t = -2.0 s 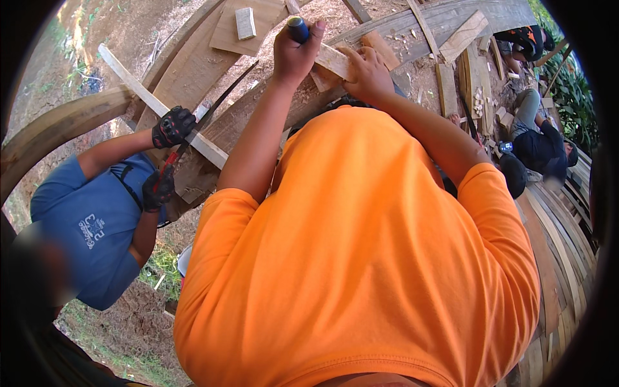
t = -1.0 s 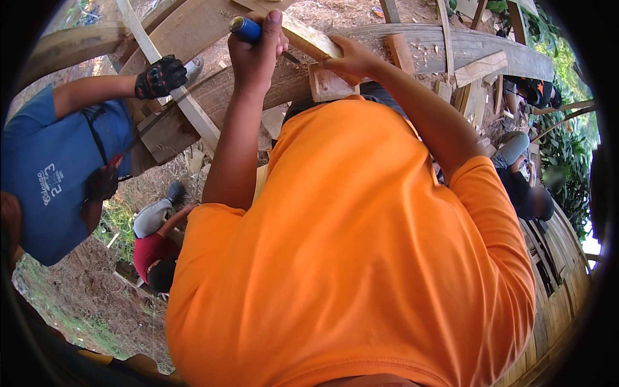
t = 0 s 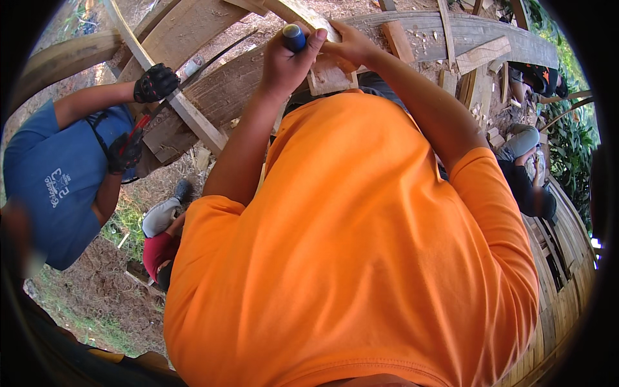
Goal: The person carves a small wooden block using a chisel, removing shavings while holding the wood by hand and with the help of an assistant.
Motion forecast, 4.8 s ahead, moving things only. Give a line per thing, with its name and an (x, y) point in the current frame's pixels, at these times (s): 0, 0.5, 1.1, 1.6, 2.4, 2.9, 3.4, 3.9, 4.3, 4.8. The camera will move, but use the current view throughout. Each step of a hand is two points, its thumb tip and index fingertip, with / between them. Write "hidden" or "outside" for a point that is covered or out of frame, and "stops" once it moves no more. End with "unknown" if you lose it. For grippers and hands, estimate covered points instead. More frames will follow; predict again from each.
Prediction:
blue-handled chisel: (296, 41) (290, 41) (284, 34) (277, 40) (276, 37) (269, 44) (275, 69) (292, 68) (295, 88) (402, 116)
short wooden plank used as mallet: (300, 15) (294, 16) (306, 4) (320, 4) (297, 11) (346, 27) (366, 33) (365, 29) (363, 34) (374, 52)
small hollowed square wooden block: (332, 74) (332, 74) (332, 74) (332, 74) (332, 74) (332, 74) (332, 74) (332, 74) (332, 74) (359, 76)
left hand: (323, 35)/(315, 48) (316, 34)/(307, 48) (307, 25)/(299, 38) (298, 33)/(292, 40) (294, 26)/(290, 40) (263, 12)/(265, 28) (299, 68)/(285, 73) (309, 74)/(302, 77) (298, 91)/(293, 78) (366, 103)/(388, 70)
right hand: (318, 46)/(323, 26) (312, 48)/(316, 29) (313, 28)/(318, 11) (328, 42)/outside (348, 48)/outside (351, 62)/(370, 36) (362, 66)/(380, 47) (366, 56)/(387, 37) (358, 58)/(364, 43) (428, 111)/(427, 115)

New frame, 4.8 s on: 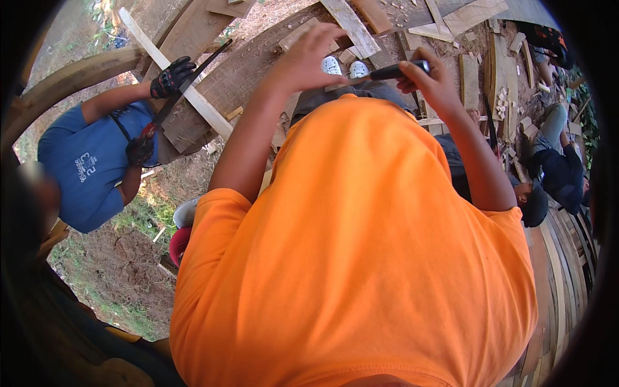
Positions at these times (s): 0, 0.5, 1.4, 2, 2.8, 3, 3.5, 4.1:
blue-handled chisel: (375, 75) (410, 88) (356, 42) (347, 35) (340, 33) (336, 34) (334, 36) (359, 28)
left hand: (339, 70)/(346, 32) (313, 72)/(297, 36) (329, 55)/(274, 38) (332, 52)/(274, 42) (332, 50)/(276, 41) stops
right hand: (401, 64)/(406, 70) (430, 110)/(419, 92) (369, 43)/(360, 36) (358, 34)/(351, 26) (345, 27)/(346, 26) (342, 28)/(346, 28) (341, 30)/(345, 28) (366, 20)/(364, 19)

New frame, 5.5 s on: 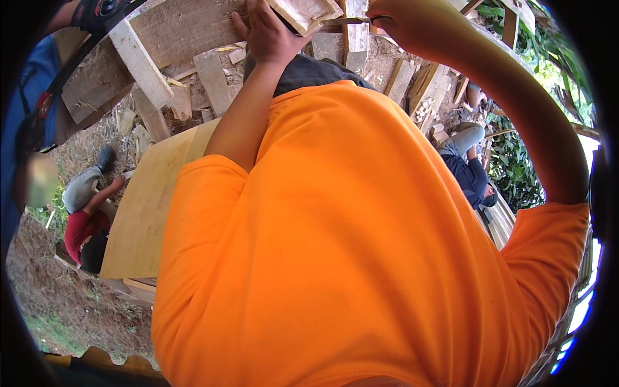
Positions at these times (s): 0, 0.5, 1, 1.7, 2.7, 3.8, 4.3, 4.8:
blue-handled chisel: (363, 20) (359, 18) (368, 23) (368, 20) (376, 24) (370, 21) (395, 27) (396, 77)
right hand: (390, 22)/(394, 27) (385, 17)/(393, 25) (388, 21)/(384, 22) (390, 20)/(391, 25) (392, 19)/(387, 27) (387, 22)/(385, 20) (406, 28)/(386, 27) (404, 81)/(386, 77)

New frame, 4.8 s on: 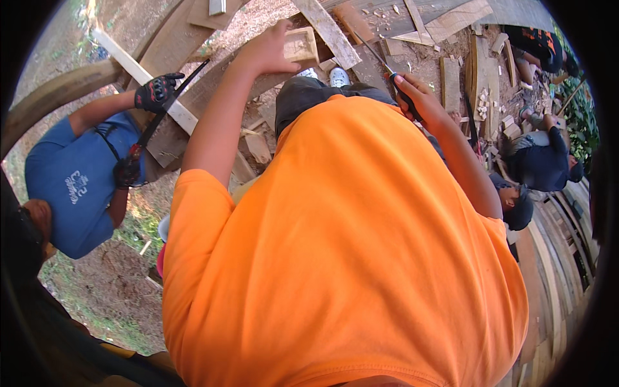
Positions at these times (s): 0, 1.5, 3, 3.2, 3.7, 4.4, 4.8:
blue-handled chisel: (392, 75) (339, 37) (346, 46) (337, 33) (341, 32) (343, 55) (338, 54)
small hollowed square wooden block: (298, 48) (304, 50) (305, 49) (305, 49) (311, 59) (315, 59) (316, 58)
left hand: (294, 56)/(292, 25) (316, 68)/(286, 39) (313, 67)/(287, 40) (313, 69)/(286, 40) (304, 74)/(311, 37) (302, 70)/(319, 37) (302, 70)/(319, 37)
right hand: (398, 76)/(387, 80) (351, 40)/(341, 37) (355, 56)/(351, 47) (343, 36)/(342, 33) (357, 32)/(342, 26) (358, 56)/(346, 51) (359, 53)/(342, 51)

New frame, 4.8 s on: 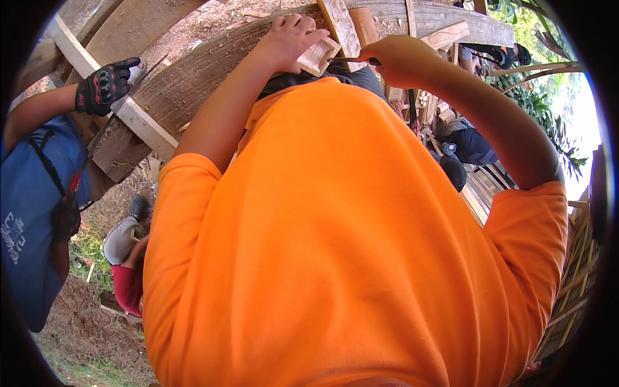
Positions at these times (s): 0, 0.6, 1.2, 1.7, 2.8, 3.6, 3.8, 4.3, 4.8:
blue-handled chisel: (362, 60) (363, 58) (374, 57) (366, 68) (377, 57) (364, 69) (362, 69) (364, 68) (360, 65)
left hand: (294, 63)/(326, 32) (299, 61)/(328, 34) (300, 62)/(328, 30) (301, 65)/(326, 30) (300, 65)/(326, 31) (300, 70)/(323, 32) (300, 71)/(322, 32) (300, 71)/(323, 33) (305, 71)/(325, 33)
right hand: (386, 66)/(364, 57) (376, 64)/(363, 56) (391, 59)/(375, 55) (388, 77)/(371, 68) (395, 64)/(378, 58) (383, 76)/(369, 68) (380, 77)/(366, 68) (381, 73)/(363, 65) (380, 71)/(363, 64)

